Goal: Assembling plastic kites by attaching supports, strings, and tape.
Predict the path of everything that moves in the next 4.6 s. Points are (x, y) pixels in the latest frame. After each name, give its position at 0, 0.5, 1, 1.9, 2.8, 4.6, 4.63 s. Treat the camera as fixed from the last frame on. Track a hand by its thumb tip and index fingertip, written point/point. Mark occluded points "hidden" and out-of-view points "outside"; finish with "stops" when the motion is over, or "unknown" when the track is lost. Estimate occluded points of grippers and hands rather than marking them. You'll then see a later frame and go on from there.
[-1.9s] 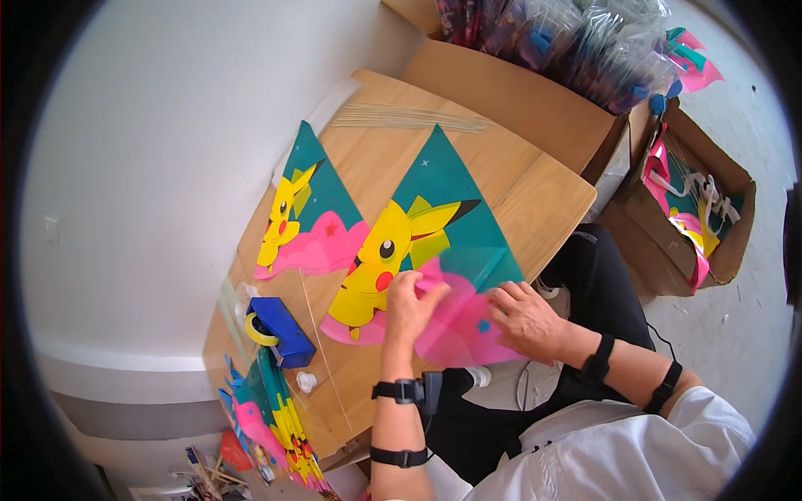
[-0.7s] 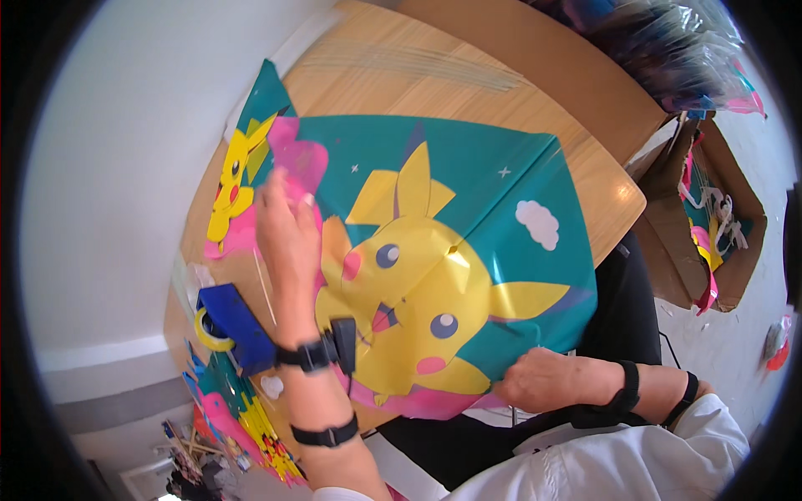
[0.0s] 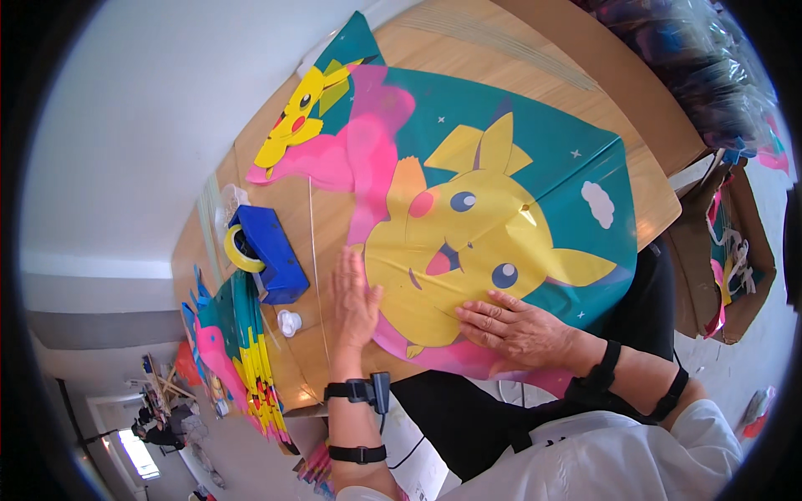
thin pale kite spine rod: hidden hidden hidden hidden (484, 42) (523, 205) (524, 205)
left hand: (390, 286)/(362, 249) (505, 263)/(493, 209) (617, 212)/(622, 165) (470, 287)/(441, 245) (425, 302)/(383, 275) (441, 269)/(442, 260) (441, 269)/(442, 260)
right hand: (494, 358)/(468, 327) (532, 325)/(541, 263) (559, 279)/(584, 220) (562, 231)/(570, 168) (564, 80)/(562, 80) (558, 216)/(560, 183) (558, 216)/(560, 183)

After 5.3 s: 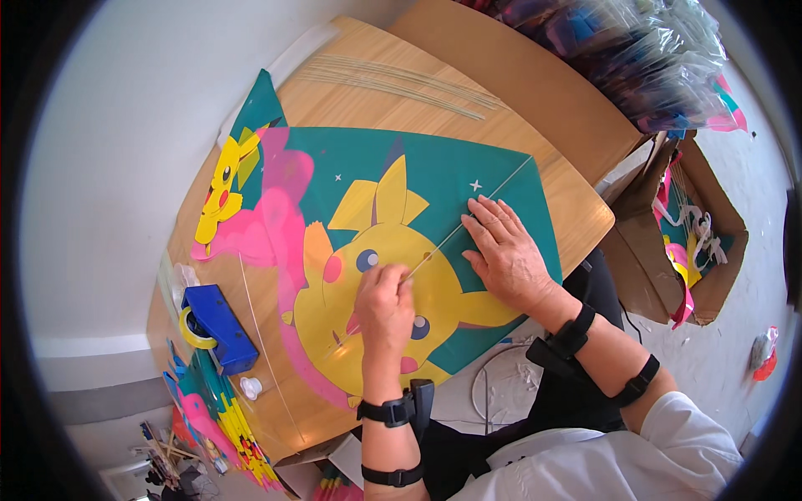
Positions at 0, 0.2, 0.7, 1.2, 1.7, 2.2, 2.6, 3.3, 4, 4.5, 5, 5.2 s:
long thin white rod: (263, 348) (263, 348) (263, 348) (263, 348) (263, 348) (263, 348) (263, 348) (316, 427) (316, 435) (315, 430) (291, 367) (272, 361)
long strip of clear tape: hidden hidden hidden hidden hidden (236, 355) (243, 354) (263, 399) (224, 361) (339, 450) (336, 429) (317, 439)
left hand: (405, 285)/(403, 272) (427, 260)/(425, 250) (426, 262)/(424, 256) (395, 288)/(383, 277) (230, 379)/(232, 379) (229, 362)/(233, 364) (247, 365)/(246, 369) (298, 436)/(294, 431) (220, 359)/(225, 366) outside outside outside
right hand: (472, 255)/(469, 219) (471, 255)/(470, 219) (472, 256)/(471, 220) (476, 250)/(469, 215) (399, 384)/(387, 379) (360, 431)/(361, 425) (321, 416)/(330, 413) (357, 452)/(364, 454) (354, 457)/(363, 459) (353, 456)/(360, 459) (297, 374)/(306, 379) (248, 361)/(256, 366)

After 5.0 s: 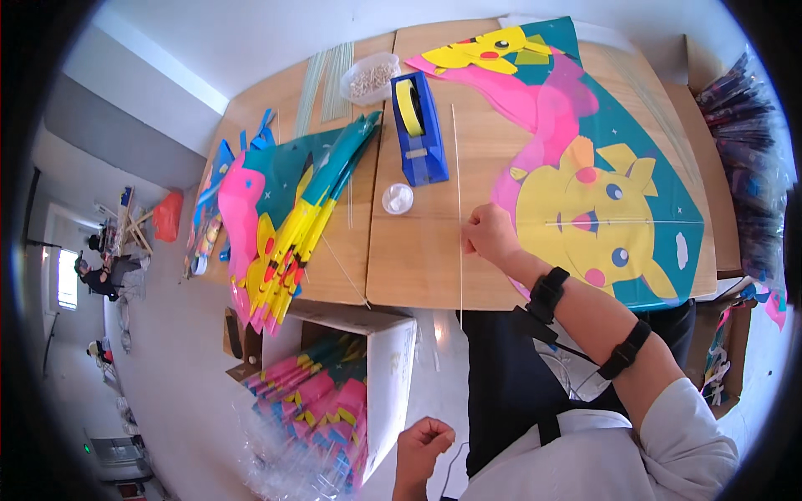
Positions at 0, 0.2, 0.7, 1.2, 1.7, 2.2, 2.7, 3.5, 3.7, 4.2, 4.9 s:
long thin white rod: (460, 215) (457, 188) stops
long strip of clear tape: (439, 307) (439, 300) (432, 310) (428, 317) (529, 290) (634, 227) (635, 223) (626, 226) stops
left hand: (451, 434)/(448, 434) (452, 435)/(450, 438) (439, 437)/(438, 438) (432, 440)/(433, 441) (406, 413)/(406, 409) (491, 262)/(489, 264) (512, 219)/(512, 216) (517, 226)/(515, 226) (520, 230)/(518, 231) (524, 228)/(521, 230) (503, 228)/(493, 227)
right hand: (463, 225)/(469, 236) (433, 174)/(438, 185) (426, 184)/(432, 192) (415, 188)/(420, 192) (613, 195)/(622, 199) (697, 234)/(698, 239) (698, 227)/(699, 231) stops

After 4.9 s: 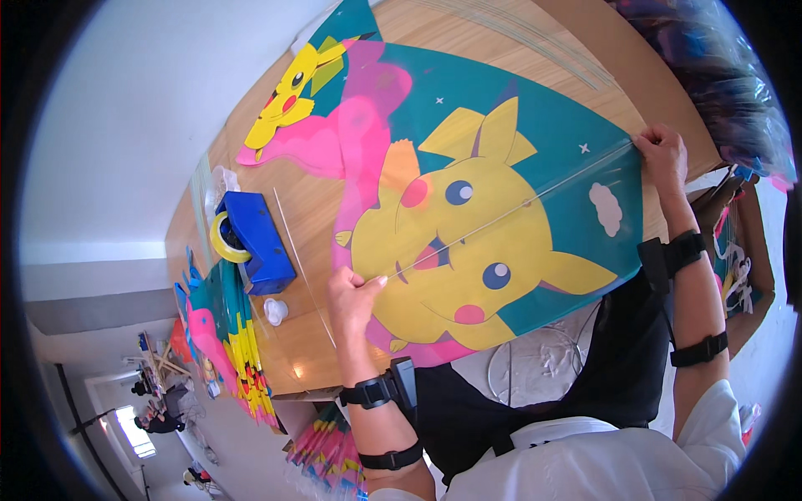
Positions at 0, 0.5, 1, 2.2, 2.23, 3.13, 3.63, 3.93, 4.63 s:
teal and pink Pikachu kite sheet: (474, 229) (474, 229) (503, 200) (484, 206) (482, 205) (439, 241) (448, 237) (440, 246) (418, 242)
long strip of clear tape: (514, 210) (527, 200) hidden hidden hidden hidden hidden hidden hidden
left hand: (374, 281)/(361, 288) (527, 259)/(498, 211) (620, 139)/(624, 121) (629, 166)/(623, 161) (629, 168)/(624, 161) (461, 324)/(469, 309) (412, 204)/(408, 209) (336, 184)/(329, 176) (253, 267)/(254, 270)
right hand: (638, 137)/(644, 141) (633, 140)/(636, 143) (634, 141)/(636, 142) (641, 157)/(627, 172) (643, 163)/(627, 175) (635, 265)/(634, 224) (622, 225)/(619, 227) (637, 209)/(634, 210) (627, 201)/(628, 200)

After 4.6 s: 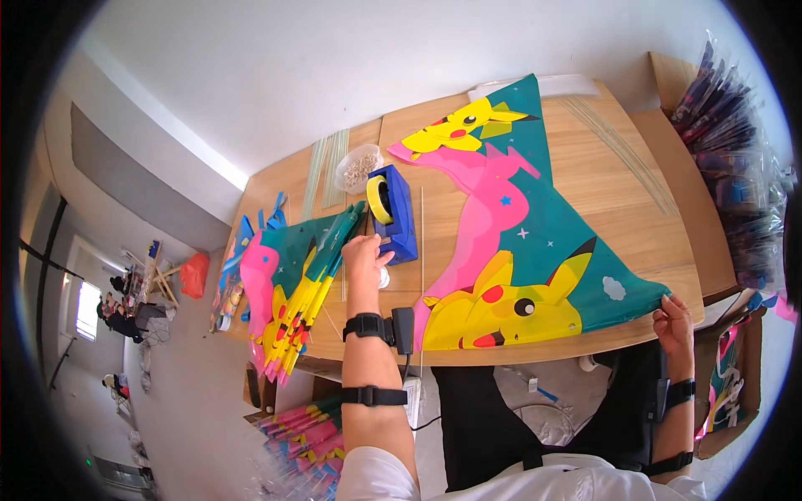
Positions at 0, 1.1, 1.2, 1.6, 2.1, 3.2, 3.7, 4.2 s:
teal and pink Pikachu kite sheet: (526, 276) (574, 264) (580, 262) (615, 261) (619, 266) (630, 268) (637, 271) (619, 300)
short piece of clear tape: (387, 240) (659, 276) (674, 282) (672, 283) (672, 286) (677, 289) (682, 288) (680, 295)
left hand: (377, 234)/(376, 237) (654, 273)/(652, 273) (670, 279)/(668, 278) (677, 279)/(675, 280) (675, 280)/(673, 280) (677, 294)/(675, 282) (682, 290)/(674, 286) (665, 330)/(668, 317)
right hand: (666, 295)/(667, 295) (663, 288)/(663, 288) (665, 287)/(664, 288) (674, 288)/(666, 292) (677, 288)/(669, 291) (679, 292)/(672, 294) stops

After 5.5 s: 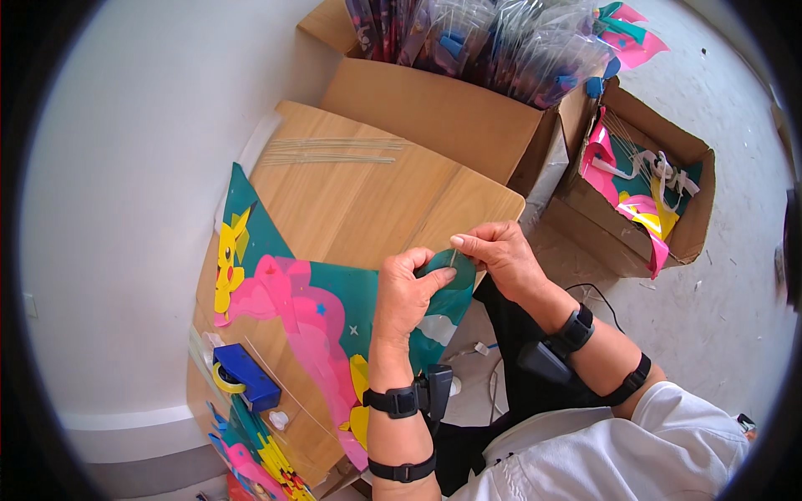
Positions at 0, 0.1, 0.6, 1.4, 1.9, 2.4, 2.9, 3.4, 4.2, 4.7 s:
teal and pink Pikachu kite sheet: (363, 332) (364, 334) (366, 329) (363, 332) (361, 332) (360, 333) (359, 331) (343, 356) (219, 451) (211, 468)
left hand: (453, 273)/(445, 273) (453, 274)/(446, 273) (452, 275)/(443, 275) (449, 276)/(446, 271) (451, 274)/(444, 275) (448, 276)/(443, 275) (417, 352)/(403, 356) (371, 401)/(361, 395) (230, 499)/(219, 495) (247, 484)/(235, 476)
right hand: (453, 238)/(459, 254) (452, 241)/(459, 255) (450, 238)/(464, 248) (449, 252)/(465, 253) (447, 263)/(468, 261) (448, 244)/(455, 259) (477, 226)/(484, 240) (476, 240)/(481, 248) (428, 301)/(431, 304) (418, 307)/(422, 312)

